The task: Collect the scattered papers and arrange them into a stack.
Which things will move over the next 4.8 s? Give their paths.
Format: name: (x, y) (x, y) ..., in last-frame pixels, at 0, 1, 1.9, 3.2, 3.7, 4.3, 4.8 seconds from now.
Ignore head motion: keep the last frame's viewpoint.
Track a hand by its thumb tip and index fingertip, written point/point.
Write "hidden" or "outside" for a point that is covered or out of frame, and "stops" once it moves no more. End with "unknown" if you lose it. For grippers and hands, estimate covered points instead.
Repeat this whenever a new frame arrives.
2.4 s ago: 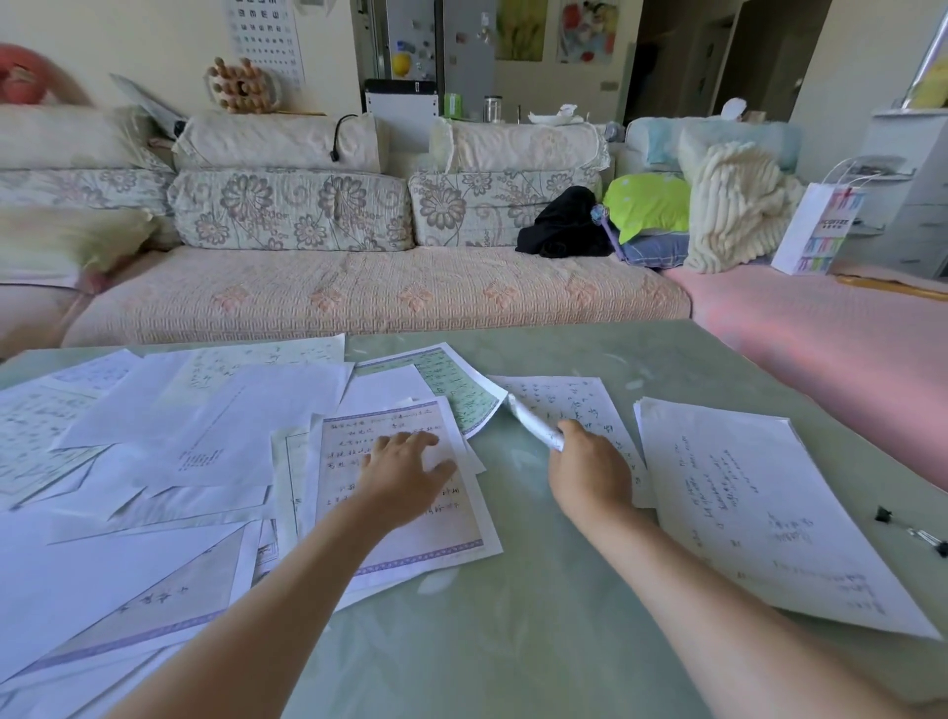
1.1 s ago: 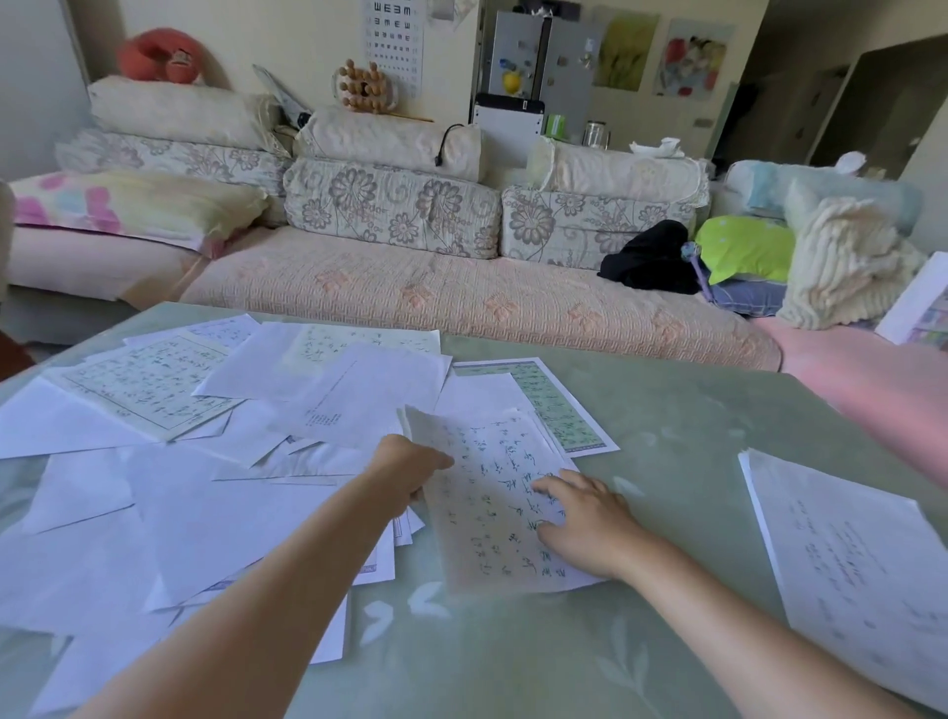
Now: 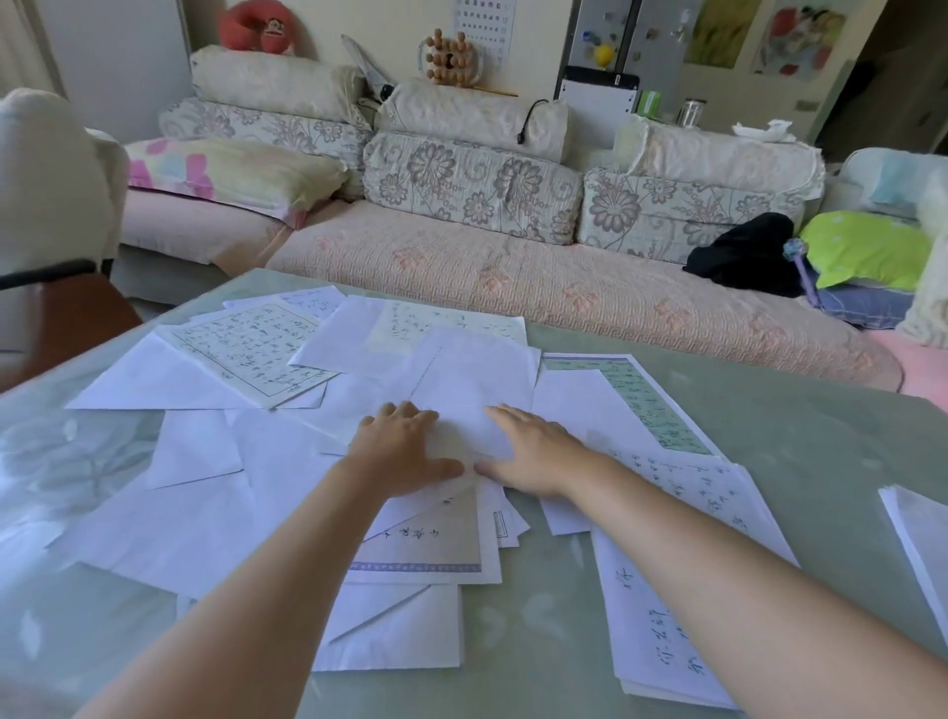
white sheet with small printed text: (467, 393) (555, 419) (654, 577) (632, 548) stops
blank white sheet: (585, 415) (585, 415) (556, 435) (538, 434) (543, 418) (536, 353) (552, 387)
left hand: (462, 462)/(437, 411) (526, 450)/(545, 446) (547, 408)/(512, 366) (535, 392)/(524, 366) (528, 345)/(523, 330) (491, 321)/(493, 315) (488, 325)/(475, 316)
right hand: (476, 461)/(488, 404) (626, 422)/(619, 431) (637, 439)/(637, 452) (547, 360)/(551, 363) (570, 332)/(582, 316) (587, 317)/(611, 292) (613, 359)/(612, 365)

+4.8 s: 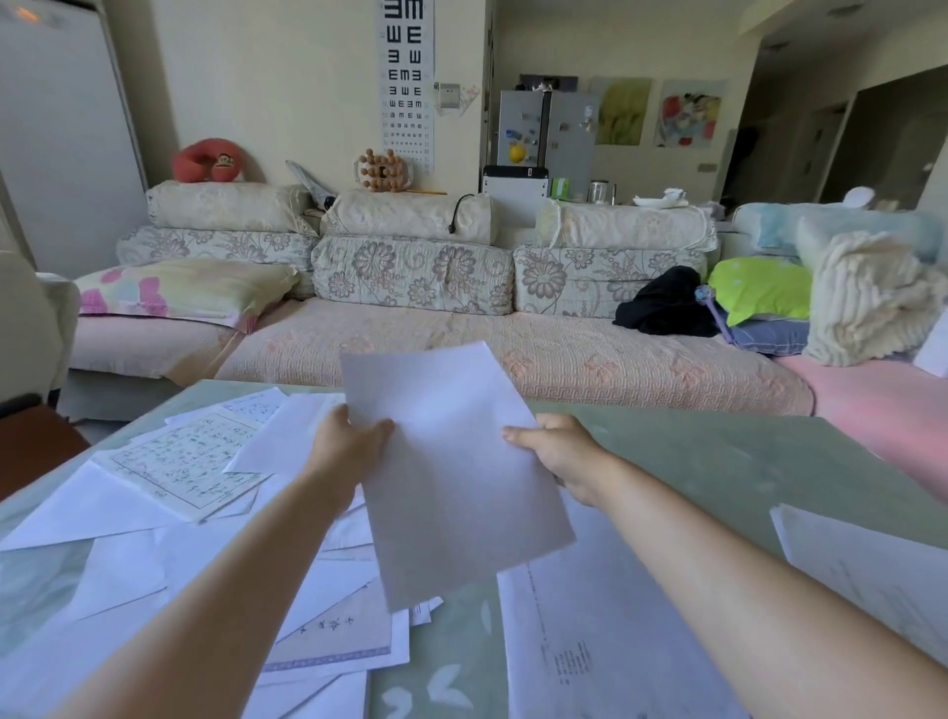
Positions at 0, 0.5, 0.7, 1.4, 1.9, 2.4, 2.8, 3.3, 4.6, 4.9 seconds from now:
blank white sheet: (452, 467) (589, 595) (589, 606) (595, 540) (619, 469) (613, 467) (687, 504) (912, 654) (937, 624) (937, 624)
black-bordered calligraphy sheet: hidden hidden hidden outside outside outside outside outside (634, 582) (619, 573)
left hand: (389, 419)/(379, 412) (519, 556)/(496, 543) (535, 557)/(499, 539) (541, 511)/(501, 494) (562, 486)/(562, 461) (576, 478)/(555, 444) (609, 495)/(626, 481) (827, 588)/(806, 579) (589, 546)/(539, 487) (590, 545)/(532, 482)
right hand: (502, 434)/(502, 440) (637, 570)/(663, 571) (646, 570)/(658, 561) (654, 526)/(659, 509) (687, 495)/(689, 469) (683, 502)/(685, 467) (791, 519)/(784, 491) outside (620, 505)/(635, 514) (597, 533)/(614, 492)

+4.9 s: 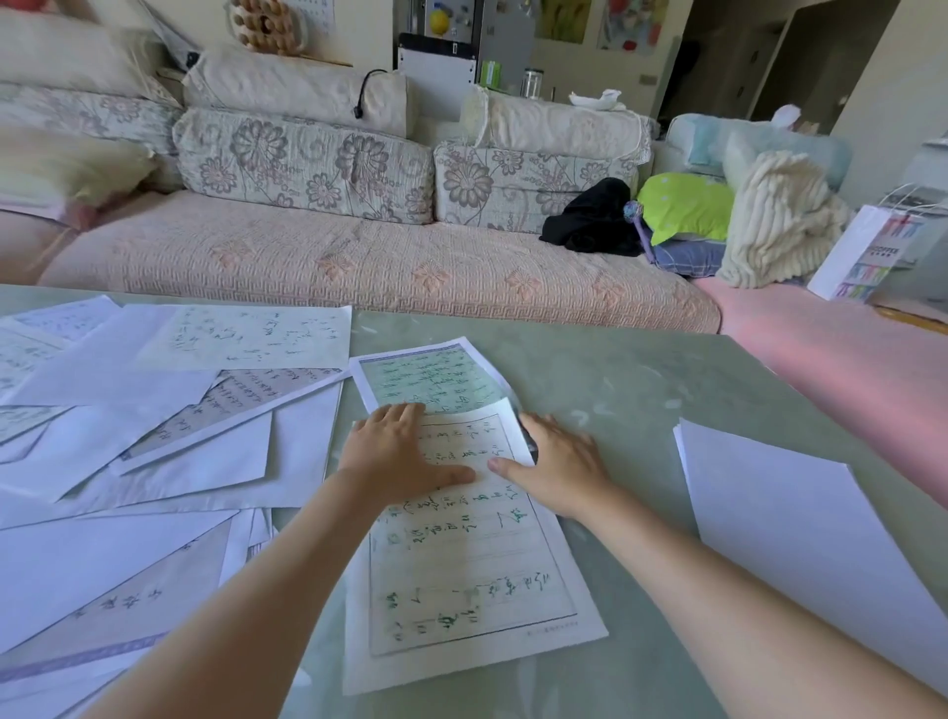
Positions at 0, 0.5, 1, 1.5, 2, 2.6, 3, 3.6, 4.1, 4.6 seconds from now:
thick stack of white papers: (800, 534) (800, 534) (800, 534) (800, 534) (800, 534) (800, 534) (800, 534) (800, 534) (785, 562) (796, 561)
black-bordered calligraphy sheet: (462, 537) (451, 554) (451, 575) (478, 571) (520, 487) (618, 424) (790, 458) (906, 595) (887, 586) (884, 580)
green sheet with purple border: (430, 381) (434, 384) (476, 395) (491, 402) (501, 268) hidden hidden hidden hidden hidden
left hand: (478, 473)/(422, 405) (478, 484)/(432, 406) (466, 484)/(428, 427) (491, 476)/(453, 425) (442, 403)/(420, 360) (510, 377)/(470, 336) (619, 409)/(591, 398) (770, 519)/(729, 504) (789, 518)/(743, 505) (784, 513)/(755, 515)
right hand: (489, 458)/(514, 413) (485, 423)/(516, 396) (525, 449)/(550, 462) (534, 450)/(530, 457) (574, 394)/(620, 424) (617, 405)/(627, 373) (766, 455)/(756, 437) (882, 576)/(899, 570) (896, 581)/(904, 565) (899, 580)/(902, 558)

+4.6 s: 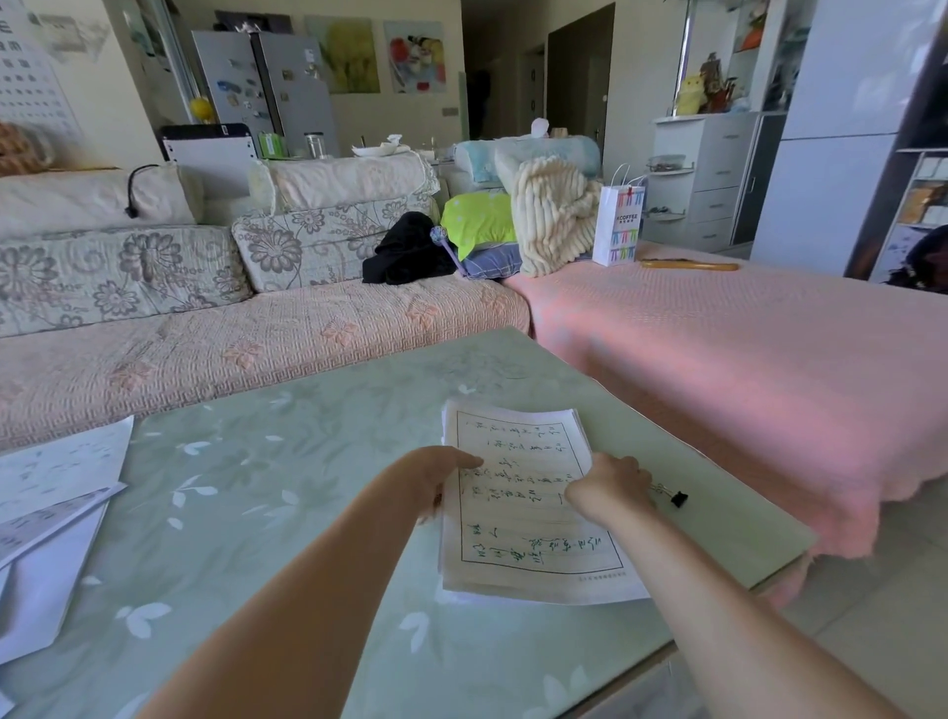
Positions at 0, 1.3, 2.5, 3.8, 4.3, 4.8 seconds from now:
thick stack of white papers: (529, 504) (193, 459) (150, 585) stops
black-bordered calligraphy sheet: (529, 501) (184, 470) (163, 571) stops
thin cream sheet with green calligraphy: (59, 467) (59, 467) (59, 467) (12, 519) outside outside
left hand: (485, 474)/(474, 483) (122, 493)/(92, 466) outside outside outside outside
right hand: (583, 490)/(594, 471) (276, 461)/(280, 425) (31, 606)/(49, 568) outside outside outside

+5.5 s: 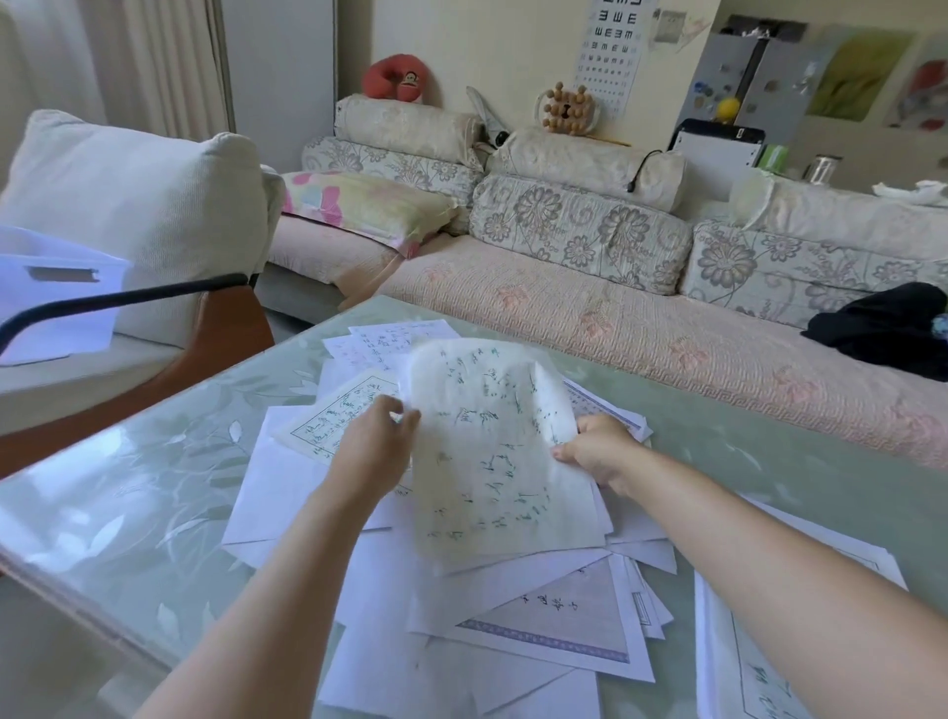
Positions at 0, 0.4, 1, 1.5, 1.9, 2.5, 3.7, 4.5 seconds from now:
thin cream sheet with green calligraphy: (496, 452) (488, 468) (486, 485) (545, 521) (569, 538) (560, 523) (481, 483) (464, 458)
grid sheet with dense green calligraphy: (338, 418) (351, 420) (454, 594) (487, 632) (510, 618) (487, 585) (394, 527) hidden
blank white sheet: (274, 482) (274, 482) (274, 482) (274, 482) (378, 475) (378, 481) (418, 392) hidden
left hand: (409, 408)/(399, 413) (359, 453)/(298, 424) (375, 424)/(389, 423) (440, 426)/(432, 406) (393, 447)/(354, 402) (360, 438)/(348, 415) (406, 472)/(425, 420) (386, 452)/(379, 419)
right hand: (556, 458)/(553, 446) (536, 428)/(535, 411) (540, 428)/(545, 428) (556, 461)/(558, 450) (579, 474)/(585, 454) (574, 461)/(573, 455) (576, 412)/(569, 421) (580, 416)/(580, 426)

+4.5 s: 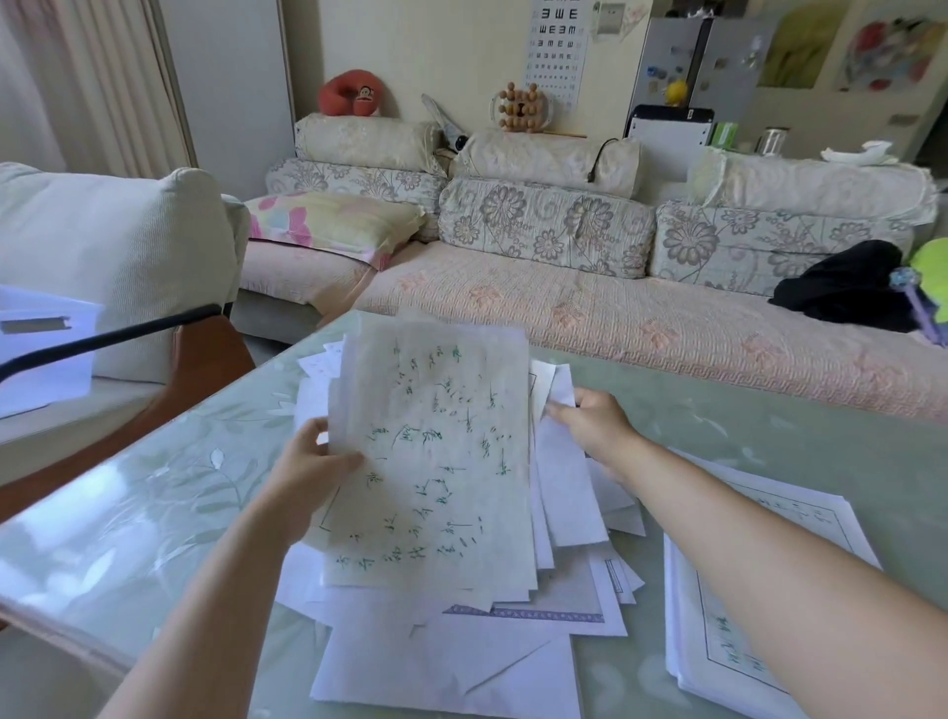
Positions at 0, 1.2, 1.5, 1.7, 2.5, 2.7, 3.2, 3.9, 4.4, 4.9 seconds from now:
thin cream sheet with green calligraphy: (434, 457) (443, 493) (448, 492) (446, 476) (512, 398) (502, 397) (616, 409) (780, 587) (773, 575) (773, 575)
purple-bordered sheet with dense writing: (560, 399) (560, 399) (560, 399) (560, 399) (560, 399) (560, 399) (560, 399) (560, 399) (560, 399) (543, 411)
left hand: (361, 460)/(352, 429) (381, 483)/(375, 468) (401, 465)/(393, 453) (399, 444)/(385, 437) (478, 359)/(408, 321) (457, 375)/(422, 360) (529, 389)/(533, 378) (706, 543)/(684, 532) (625, 497)/(608, 457) (515, 525)/(471, 460)
right hand: (544, 405)/(545, 414) (566, 464)/(557, 450) (520, 449)/(523, 446) (513, 464)/(511, 446) (581, 372)/(594, 346) (560, 416)/(560, 387) (704, 428)/(699, 396) (893, 604)/(885, 597) (754, 531)/(731, 491) (518, 497)/(542, 437)

